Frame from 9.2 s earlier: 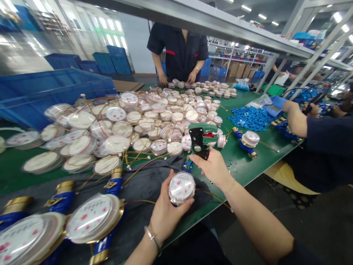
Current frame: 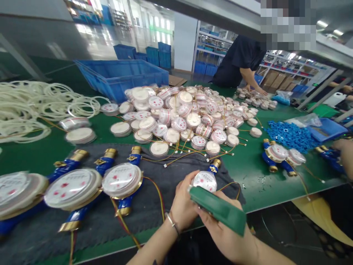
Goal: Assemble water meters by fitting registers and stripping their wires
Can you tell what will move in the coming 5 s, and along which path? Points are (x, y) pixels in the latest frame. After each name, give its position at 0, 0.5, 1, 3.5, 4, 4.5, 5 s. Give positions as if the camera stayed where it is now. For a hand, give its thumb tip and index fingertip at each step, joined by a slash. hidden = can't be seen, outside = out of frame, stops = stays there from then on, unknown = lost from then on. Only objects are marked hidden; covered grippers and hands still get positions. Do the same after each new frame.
green and black wire stripper: (218, 208) (256, 195) (262, 154) (314, 132) (312, 159) (289, 175) (260, 195)
blue water meter with white register: hidden (203, 184) (201, 184) (269, 146) stops
right hand: (201, 208)/(198, 206) (238, 201)/(234, 210) (230, 163)/(233, 178) (307, 129)/(301, 128) (308, 157)/(301, 152) unknown

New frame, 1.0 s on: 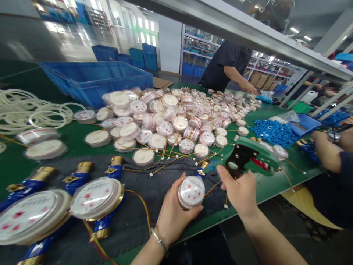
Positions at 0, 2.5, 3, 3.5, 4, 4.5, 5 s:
green and black wire stripper: (247, 158) (294, 130) (295, 156) (275, 174) (250, 198) (249, 192) (252, 189)
blue water meter with white register: (191, 192) (257, 146) stops
blue water meter with white register: (97, 198) (97, 198) (97, 198) (97, 198) (104, 204) (117, 209) (179, 219)
right hand: (217, 170)/(221, 185) (289, 128)/(283, 127) (292, 155)/(285, 150) unknown

